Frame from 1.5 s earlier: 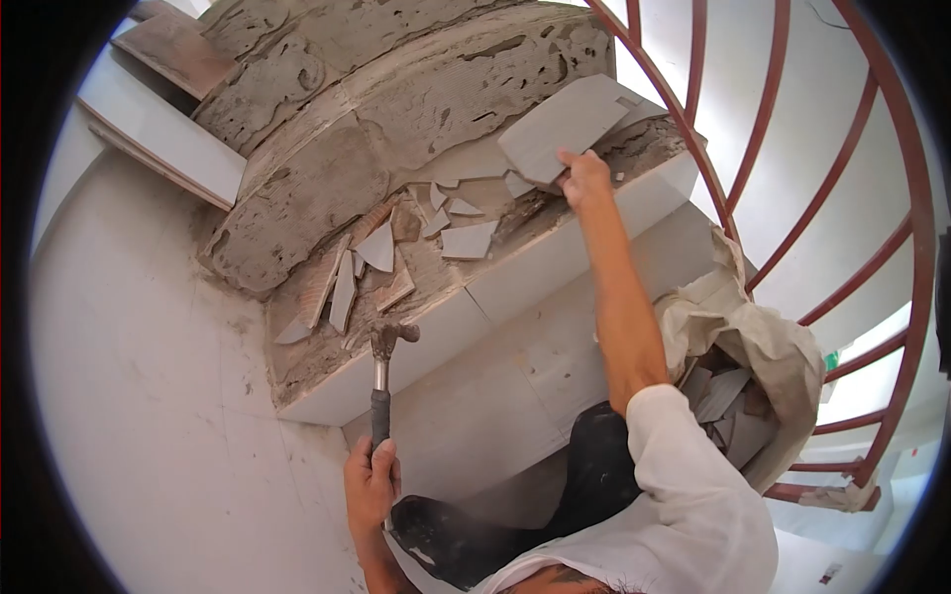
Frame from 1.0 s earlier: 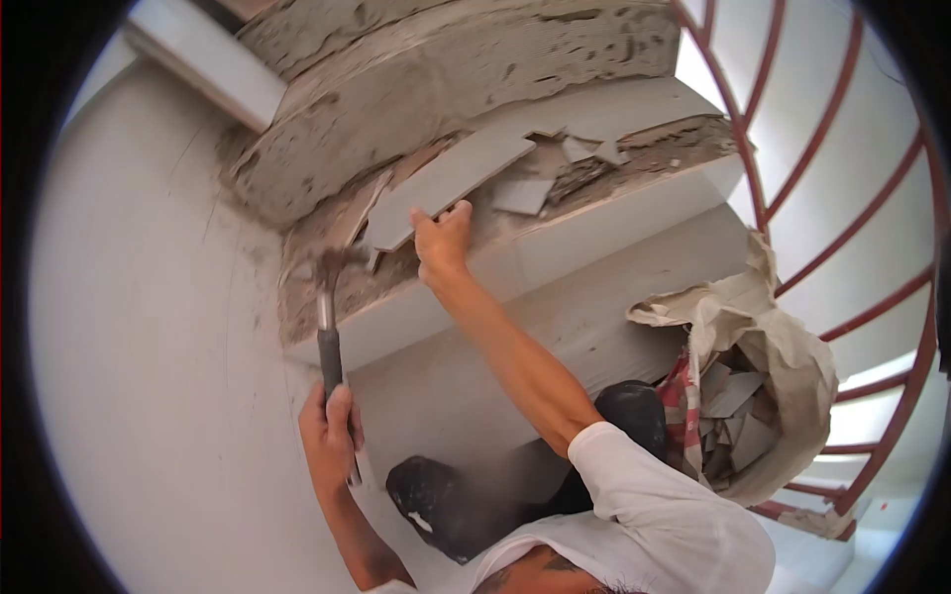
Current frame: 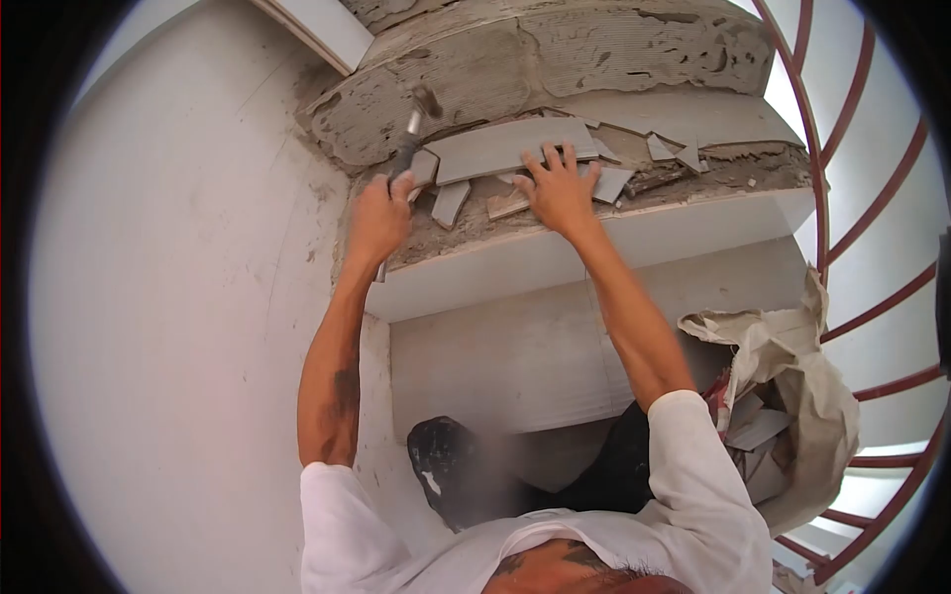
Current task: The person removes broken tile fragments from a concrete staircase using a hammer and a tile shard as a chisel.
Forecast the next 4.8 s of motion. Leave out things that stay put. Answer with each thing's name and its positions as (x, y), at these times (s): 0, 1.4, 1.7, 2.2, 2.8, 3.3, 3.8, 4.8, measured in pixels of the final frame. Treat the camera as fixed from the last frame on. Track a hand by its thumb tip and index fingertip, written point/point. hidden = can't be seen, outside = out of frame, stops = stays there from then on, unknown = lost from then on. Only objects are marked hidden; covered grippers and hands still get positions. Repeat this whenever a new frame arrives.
claw hammer: (406, 156) (487, 152) (538, 42) (610, 88) (799, 288) (753, 304) (748, 303) (751, 335)
left hand: (410, 173)/(396, 192) (488, 173)/(469, 193) (555, 62)/(535, 81) (629, 107)/(611, 123) (819, 265)/(793, 291) (786, 341)/(769, 322) (786, 337)/(764, 312) (743, 378)/(730, 356)
right hand: (521, 179)/(527, 153) (721, 161)/(733, 151) (813, 123)/(825, 110) unknown

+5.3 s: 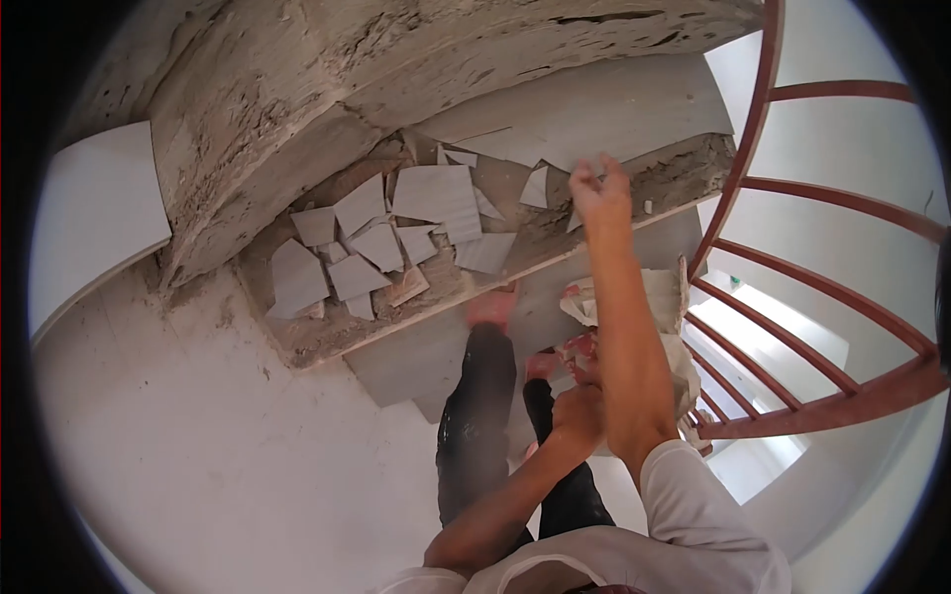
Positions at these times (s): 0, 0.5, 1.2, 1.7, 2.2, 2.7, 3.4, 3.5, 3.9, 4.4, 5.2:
claw hammer: (602, 380) (602, 368) (601, 372) (600, 349) (595, 338) (590, 331) (628, 327) (632, 324) (637, 317) (633, 317) (627, 316)
pointed triangular tile shard: hidden (583, 134) (372, 208) stops
small four-sided tile shard: hidden (534, 143) (531, 144) (510, 175) hidden hidden hidden hidden hidden hidden hidden
tapered oblong tile shard: hidden hidden hidden hidden hidden hidden (622, 136) (622, 136) (636, 130) (533, 163) (533, 163)
left hand: (599, 409)/(591, 394) (594, 402)/(588, 384) (596, 406)/(585, 387) (594, 386)/(580, 373) (589, 385)/(576, 362) (583, 365)/(574, 345) (613, 364)/(605, 349) (617, 362)/(611, 347) (621, 355)/(618, 338) (625, 347)/(621, 324) (620, 346)/(618, 327)
right hand: (606, 153)/(599, 158) (587, 157)/(587, 161) (522, 139)/(566, 120) (535, 121)/(547, 121) (572, 76)/(574, 89) (618, 87)/(613, 87) (648, 128)/(650, 139) (645, 132)/(651, 144) (648, 117)/(652, 124) (599, 101)/(633, 133) (621, 119)/(625, 124)

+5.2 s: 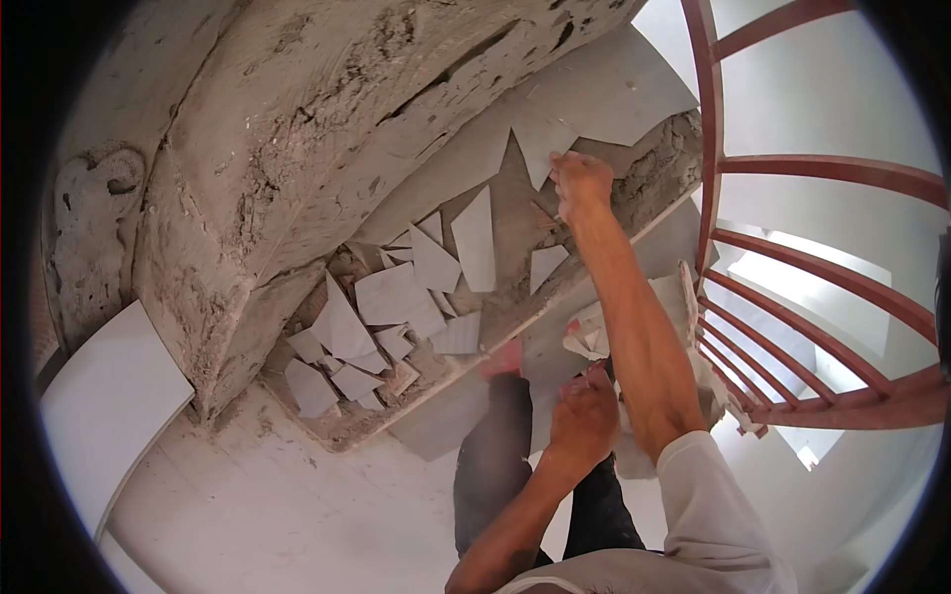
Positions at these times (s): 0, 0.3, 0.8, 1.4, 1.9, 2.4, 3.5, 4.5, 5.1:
claw hammer: (606, 371) (614, 374) (598, 368) (612, 367) (607, 344) (607, 346) (622, 229) (640, 80) (676, 72)
large grey tile slab: hidden hidden (605, 86) (605, 86) (606, 87) (610, 90) (632, 90) (662, 96) (672, 83)
broad angular tile shard: (541, 141) (543, 136) (531, 155) (471, 272) stops
left hand: (604, 403)/(597, 387) (608, 402)/(602, 393) (585, 413)/(578, 402) (612, 402)/(586, 391) (598, 394)/(585, 385) (606, 389)/(587, 382) (670, 253)/(622, 221) (671, 31)/(639, 18) (698, 81)/(680, 73)
right hand: (550, 152)/(558, 153) (541, 153)/(560, 154) (539, 170)/(553, 173) (624, 115)/(626, 131) (630, 110)/(636, 119) (633, 115)/(638, 132) (647, 139)/(643, 131) (648, 147)/(645, 130) (640, 124)/(630, 133)

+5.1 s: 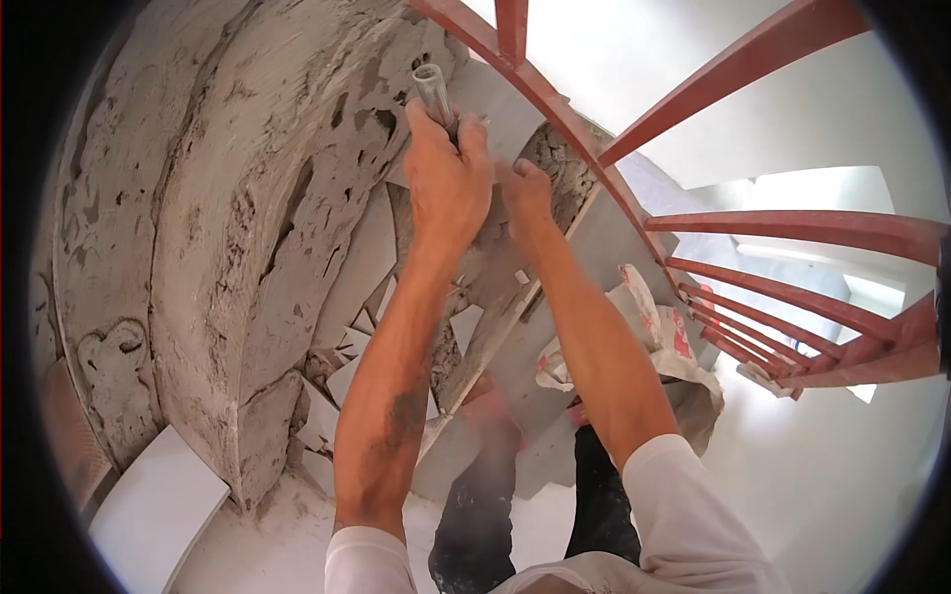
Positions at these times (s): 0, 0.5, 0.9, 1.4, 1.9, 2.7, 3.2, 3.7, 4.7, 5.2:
claw hammer: (443, 122) (390, 385) (325, 540) outside (419, 565) (352, 478) (369, 452) (375, 335) (488, 385) (499, 369)
large grey tile slab: (493, 111) (448, 152) (397, 363) (316, 465) (316, 465) (316, 465) hidden hidden hidden hidden
left hand: (467, 116)/(452, 117) (403, 367)/(398, 369) (306, 528)/(299, 524) outside outside/(442, 584) (385, 488)/(381, 490) (400, 464)/(400, 466) (404, 351)/(401, 361) (509, 436)/(499, 424) (500, 422)/(492, 409)
right hand: (497, 162)/(496, 173) (490, 172)/(496, 172) (474, 368)/(479, 347) (414, 517)/(435, 482) (387, 549)/(387, 539) unknown

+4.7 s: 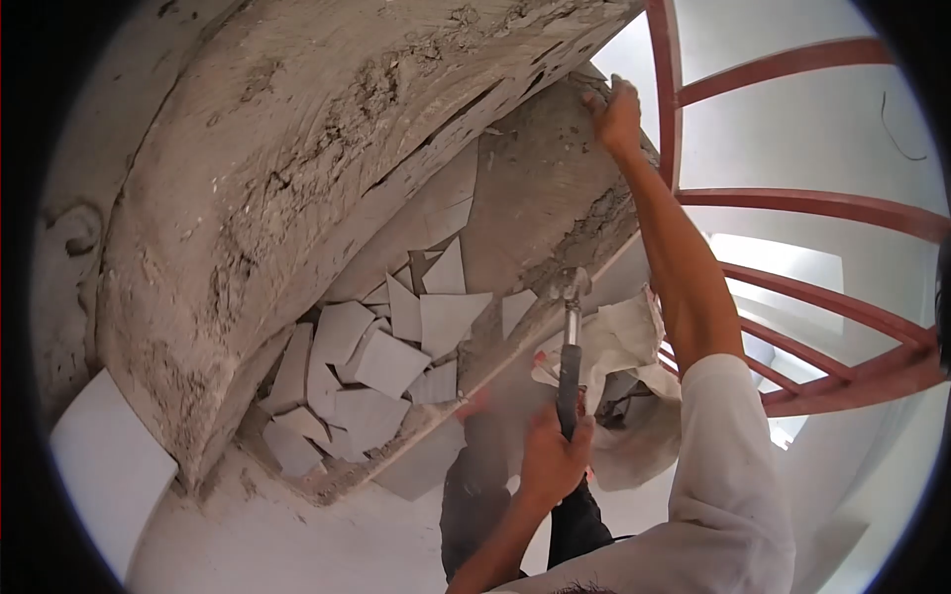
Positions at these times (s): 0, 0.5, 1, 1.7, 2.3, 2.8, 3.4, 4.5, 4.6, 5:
claw hammer: (569, 371) (580, 357) (582, 348) (594, 342) (602, 345) (594, 338) (583, 358) (568, 406) (568, 410) (559, 411)
left hand: (589, 421)/(574, 410) (585, 407)/(568, 395) (586, 398)/(565, 366) (596, 390)/(580, 373) (601, 395)/(583, 368) (597, 390)/(574, 363) (589, 410)/(560, 381) (569, 449)/(550, 436) (565, 453)/(547, 442) (551, 454)/(540, 445)
right hand: (587, 91)/(612, 75) (579, 79)/(598, 69) (586, 76)/(600, 69) (589, 78)/(598, 73) (597, 78)/(602, 75) (577, 86)/(602, 68) (529, 170)/(534, 143) (421, 237)/(442, 220) (437, 195)/(463, 187) (472, 185)/(471, 151)

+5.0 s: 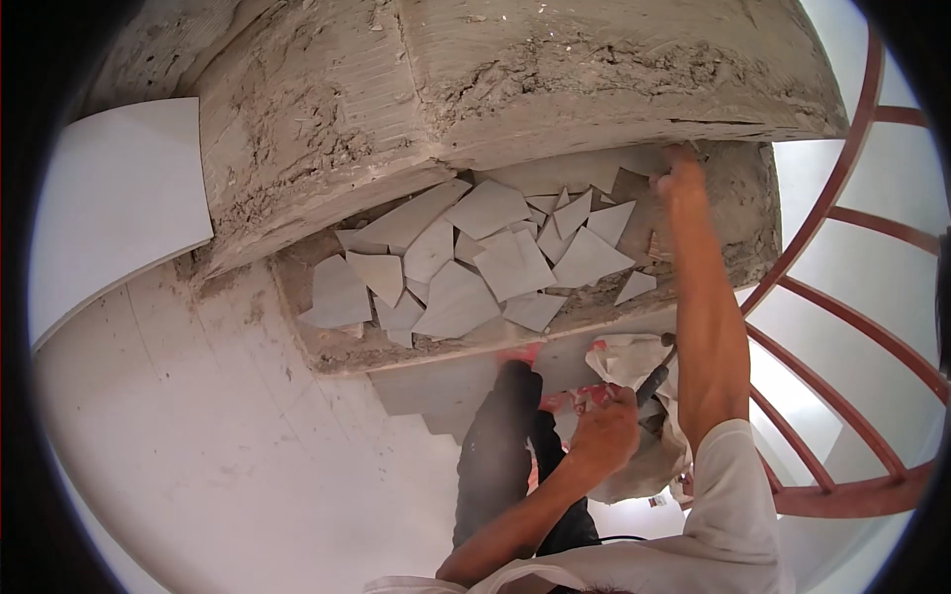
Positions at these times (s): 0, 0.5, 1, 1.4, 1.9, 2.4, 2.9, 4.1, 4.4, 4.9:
claw hammer: (651, 383) (647, 383) (632, 402) (633, 397) (630, 395) (580, 394) (542, 393) (516, 368) stops
leaf-shaped tile shard: (648, 160) (653, 161) (486, 279) (486, 279) (486, 279) (486, 279) hidden hidden hidden hidden
left hand: (621, 420)/(619, 406) (625, 418)/(619, 402) (618, 430)/(616, 411) (617, 428)/(614, 414) (613, 425)/(604, 413) (585, 447)/(568, 433) (532, 423)/(528, 407) (495, 481)/(488, 464) (526, 503)/(523, 488) (590, 525)/(582, 513)
right hand: (653, 172)/(665, 147) (666, 158)/(665, 158) (603, 181)/(624, 171) (604, 157)/(610, 162) (671, 206)/(678, 192) (818, 518)/(834, 538) (800, 483)/(825, 502) (795, 499)/(813, 508) (794, 499)/(813, 497) (797, 508)/(812, 505)

